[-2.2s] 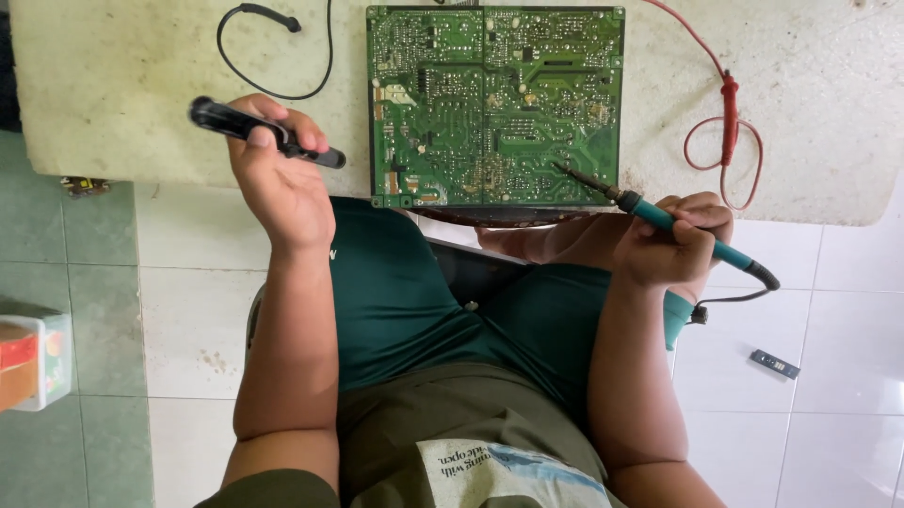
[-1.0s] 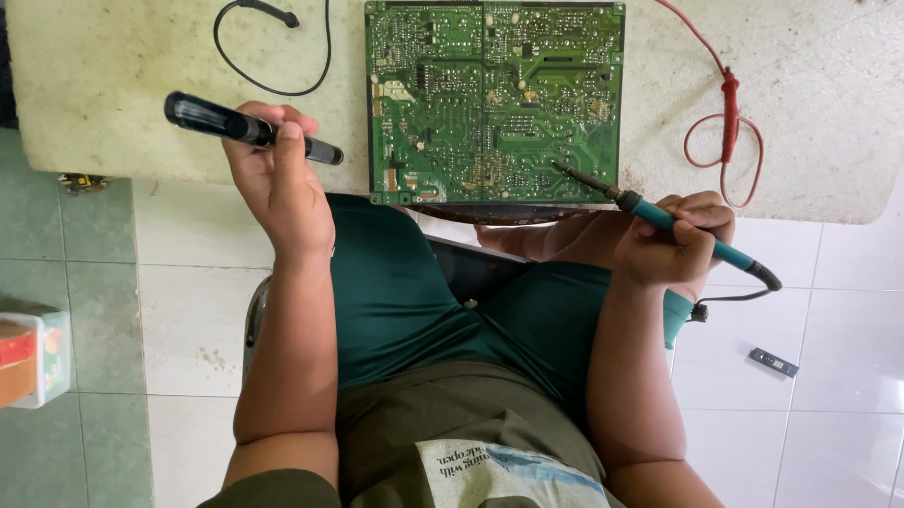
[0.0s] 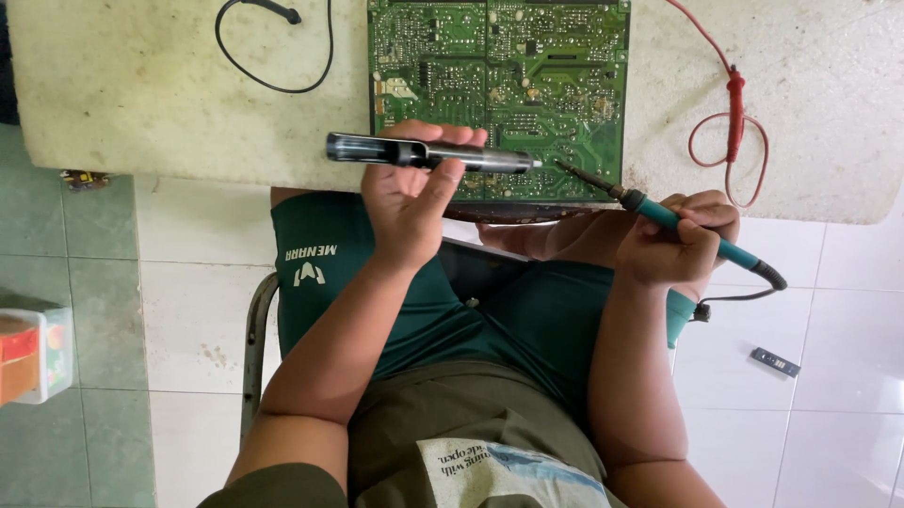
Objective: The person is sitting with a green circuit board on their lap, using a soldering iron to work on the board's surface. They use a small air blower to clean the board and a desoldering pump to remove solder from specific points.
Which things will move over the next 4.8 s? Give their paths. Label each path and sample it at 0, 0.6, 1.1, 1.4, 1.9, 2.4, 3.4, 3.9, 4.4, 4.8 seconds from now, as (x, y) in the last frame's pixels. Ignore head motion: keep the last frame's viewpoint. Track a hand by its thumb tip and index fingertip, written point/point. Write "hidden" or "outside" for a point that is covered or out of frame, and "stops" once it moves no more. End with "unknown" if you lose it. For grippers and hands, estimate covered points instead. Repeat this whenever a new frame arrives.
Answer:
black desoldering pump: (431, 155) (450, 152) (205, 160) (222, 145) (208, 142) (208, 133) (190, 138) (223, 126) (205, 139) (205, 145)
left hand: (460, 160)/(442, 134) (479, 153)/(460, 141) (127, 194)/(235, 157) (175, 147)/(242, 142) (196, 138)/(226, 126) (244, 117)/(226, 107) (94, 162)/(207, 138) (172, 124)/(250, 119) (189, 145)/(221, 139) (237, 128)/(237, 124)

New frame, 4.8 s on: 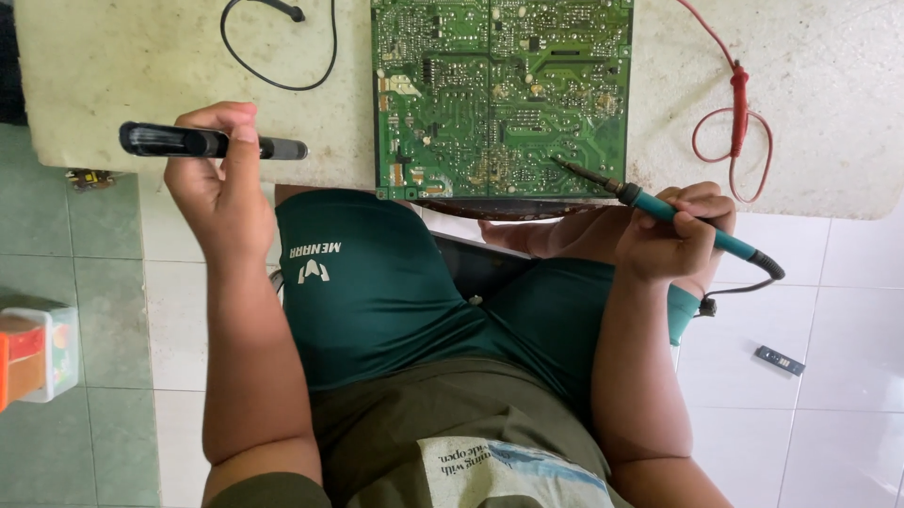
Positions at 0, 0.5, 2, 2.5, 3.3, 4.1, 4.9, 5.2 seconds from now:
black desoldering pump: (215, 144) (196, 141) (454, 143) (209, 145) (205, 146) (211, 168) (300, 178) (432, 156)
left hand: (246, 127)/(246, 123) (234, 123)/(230, 125) (477, 142)/(479, 138) (217, 147)/(225, 137) (213, 144)/(229, 137) (237, 144)/(225, 154) (332, 178)/(312, 156) (446, 160)/(436, 140)

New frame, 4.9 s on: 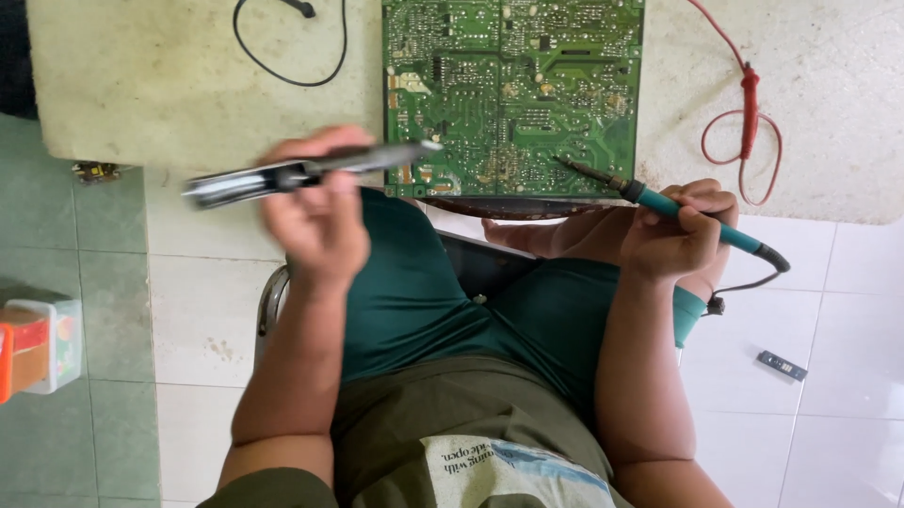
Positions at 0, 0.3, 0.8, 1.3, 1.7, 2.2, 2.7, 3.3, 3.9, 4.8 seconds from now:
black desoldering pump: (311, 172) (441, 153) (455, 156) (462, 150) (460, 150) (454, 150) (251, 147) (279, 140) (277, 137) (262, 133)
left hand: (342, 173)/(322, 151) (456, 157)/(446, 137) (476, 161)/(463, 140) (485, 156)/(474, 133) (481, 156)/(470, 135) (476, 154)/(468, 138) (182, 191)/(277, 151) (275, 140)/(307, 156) (277, 135)/(305, 145) (280, 137)/(289, 129)

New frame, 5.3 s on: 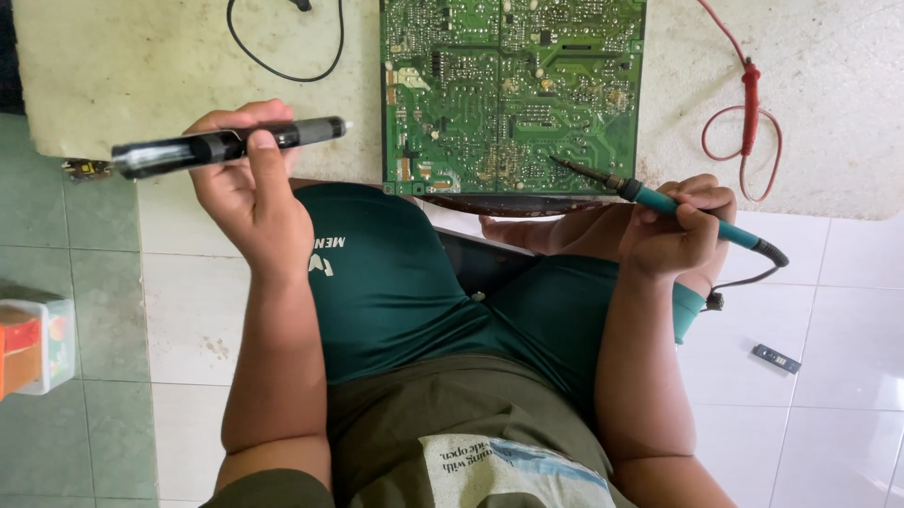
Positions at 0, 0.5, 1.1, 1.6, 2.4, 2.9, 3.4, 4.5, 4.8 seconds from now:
black desoldering pump: (230, 145) (449, 155) (452, 150) (395, 147) (304, 114) (320, 111) (318, 126) outside outside
teal soldering iron: (667, 206) (666, 205) (666, 205) (664, 204) (901, 73) hidden hidden outside outside
left hand: (262, 130)/(251, 125) (466, 155)/(462, 146) (466, 154)/(463, 142) (408, 148)/(400, 132) (323, 117)/(299, 103) (340, 114)/(319, 105) (345, 134)/(307, 122) outside outside
right hand: (683, 209)/(691, 212) (682, 209)/(691, 210) (684, 207)/(689, 206) (680, 206)/(686, 206) outside outside outside outside outside

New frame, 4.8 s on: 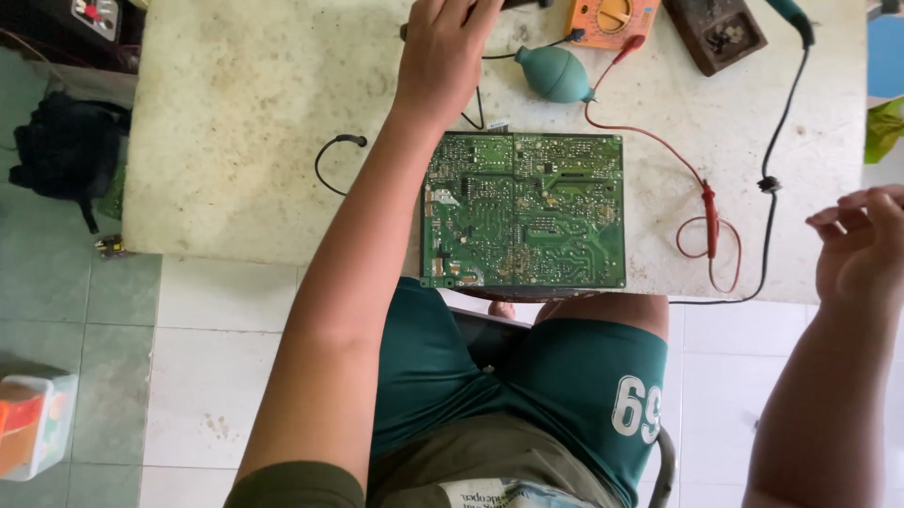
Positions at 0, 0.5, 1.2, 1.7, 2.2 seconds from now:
black desoldering pump: (487, 7) (479, 40) (467, 55) stops
left hand: (447, 20)/outside (485, 41)/(482, 3) (350, 242)/(355, 239) (375, 222)/(365, 195) (367, 205)/(335, 178)
right hand: (866, 199)/(865, 207) (823, 288)/(832, 294) (665, 327)/(668, 327) (662, 300)/(678, 282) (648, 278)/(655, 276)

